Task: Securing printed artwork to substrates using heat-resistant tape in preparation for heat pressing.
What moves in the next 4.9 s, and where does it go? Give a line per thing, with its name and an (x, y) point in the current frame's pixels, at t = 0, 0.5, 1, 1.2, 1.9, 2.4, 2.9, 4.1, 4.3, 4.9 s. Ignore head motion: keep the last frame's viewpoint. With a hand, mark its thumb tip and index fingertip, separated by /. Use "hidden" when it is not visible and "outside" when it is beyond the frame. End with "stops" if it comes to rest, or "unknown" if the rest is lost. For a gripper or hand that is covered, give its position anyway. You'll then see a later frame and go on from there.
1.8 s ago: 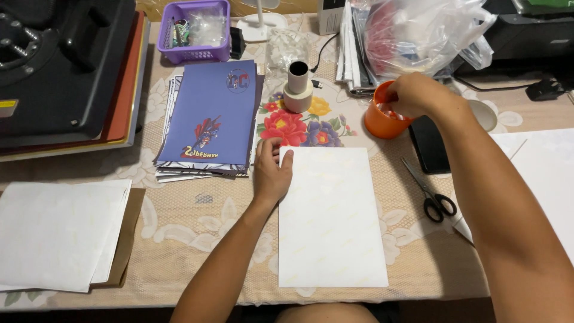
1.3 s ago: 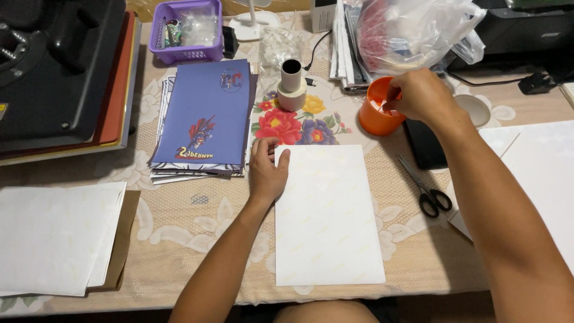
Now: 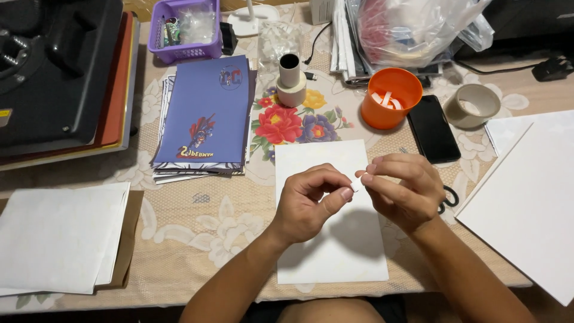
small tape strip: (357, 183) (358, 187) (353, 188) (352, 188) (341, 166) (343, 163) (359, 147) (382, 133) (386, 134) (370, 117)
left hand: (350, 192)/(355, 188) (352, 192)/(357, 192) (348, 188)/(354, 190) (345, 187)/(351, 190) (263, 86)/(265, 86) (273, 56)/(275, 58) (252, 79)/(249, 72) (323, 184)/(317, 141) (324, 184)/(319, 141) (326, 153)/(327, 136)
right hand: (362, 171)/(360, 180) (363, 175)/(361, 184) (355, 192)/(353, 184) (358, 187)/(353, 187) (346, 160)/(348, 163) (350, 161)/(350, 165) (366, 142)/(364, 156) (387, 129)/(364, 139) (391, 129)/(364, 137) (378, 108)/(376, 87)

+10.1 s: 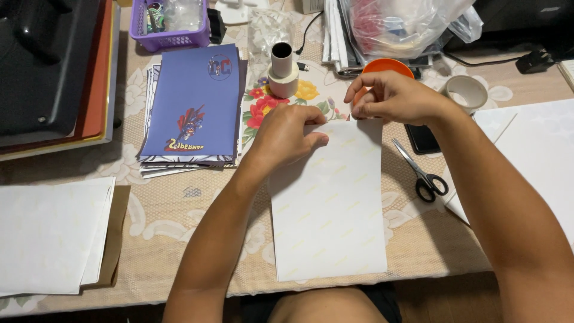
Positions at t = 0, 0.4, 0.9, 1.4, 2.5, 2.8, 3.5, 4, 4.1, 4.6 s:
left hand: (321, 141)/(324, 125) (322, 141)/(324, 126) (322, 142)/(324, 126) (323, 141)/(324, 126) (322, 141)/(323, 126) (322, 142)/(321, 126) (296, 130)/(298, 122) (303, 127)/(304, 124) (303, 125)/(303, 123) (305, 123)/(304, 120)
right hand: (356, 114)/(347, 104) (357, 113)/(349, 101) (356, 112)/(348, 102) (362, 99)/(349, 97) (349, 126)/(349, 101) (352, 122)/(355, 99) (348, 121)/(353, 102) (351, 119)/(355, 101) stops

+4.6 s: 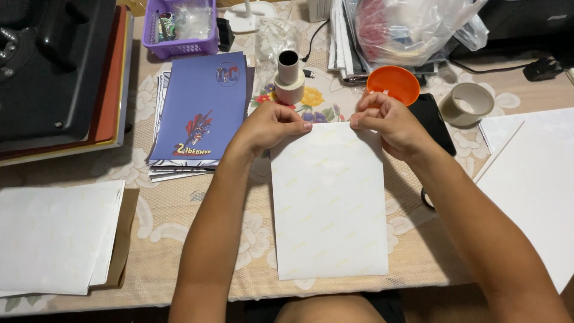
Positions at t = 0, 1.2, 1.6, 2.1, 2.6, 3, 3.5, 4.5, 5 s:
white transfer paper sheet with substrate: (329, 200) (316, 123) (338, 188) (338, 190) (327, 211) (326, 209) (327, 212) (332, 215) (332, 215)
left hand: (309, 129)/(308, 126) (224, 90)/(227, 97) (230, 164)/(238, 146) (292, 152)/(293, 137) (297, 171)/(297, 149) (287, 160)/(275, 141) (284, 161)/(273, 141) (283, 159)/(264, 137) (304, 135)/(294, 121)
right hand: (354, 122)/(359, 107) (369, 172)/(373, 155) (405, 154)/(393, 135) (354, 127)/(340, 117) (399, 82)/(391, 78) (388, 101)/(382, 94) (388, 96)/(384, 89) (388, 95)/(386, 85) (390, 95)/(392, 88)

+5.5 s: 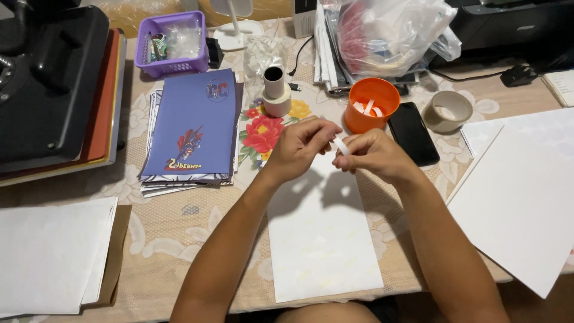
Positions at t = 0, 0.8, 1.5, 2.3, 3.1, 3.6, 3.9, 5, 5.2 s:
small tape strip: (341, 146) (334, 144) (332, 148) (330, 152) (330, 150) (331, 148) (333, 141) (325, 154) (324, 155)
left hand: (332, 132)/(338, 131) (328, 144)/(331, 134) (327, 150)/(329, 133) (323, 154)/(323, 130) (326, 151)/(323, 129) (327, 151)/(324, 131) (315, 144)/(312, 124) (246, 92)/(238, 85) (250, 84)/(240, 77)
right hand: (336, 168)/(339, 167) (338, 148)/(341, 141) (335, 151)/(337, 146) (334, 153)/(333, 150) (331, 151)/(334, 149) (329, 152)/(332, 148) (345, 138)/(345, 138) (332, 148)/(328, 154) (330, 149)/(327, 156)

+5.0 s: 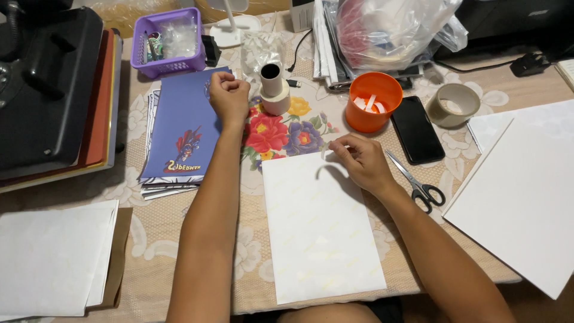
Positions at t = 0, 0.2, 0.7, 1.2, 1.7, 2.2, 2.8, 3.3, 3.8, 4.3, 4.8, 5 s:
white transfer paper sheet with substrate: (320, 225) (320, 225) (320, 225) (320, 225) (320, 225) (320, 224) (321, 221) (323, 215) (324, 215) (315, 219) (304, 221) (303, 222)
small tape strip: (325, 151) (324, 151) (323, 153) (324, 153) (342, 139) (355, 122) (351, 129) (356, 123) (363, 120) (313, 111) (284, 133) (285, 132)
left hand: (244, 88)/(236, 80) (248, 79)/(238, 72) (255, 73)/(248, 68) (228, 61)/(225, 53) (286, 194)/(277, 160) (289, 197)/(280, 156) (290, 199)/(284, 159) (288, 173)/(285, 151) (285, 157)/(282, 149) (281, 156)/(281, 146) (274, 153)/(276, 146) (275, 154)/(277, 148)
right hand: (332, 144)/(329, 150) (330, 145)/(327, 152) (329, 147)/(328, 154) (330, 148)/(330, 153) (346, 130)/(343, 141) (359, 120)/(350, 133) (348, 129)/(338, 146) (357, 124)/(344, 140) (363, 120)/(349, 137) (319, 105)/(317, 95) (287, 131)/(289, 134) (285, 130)/(287, 132)

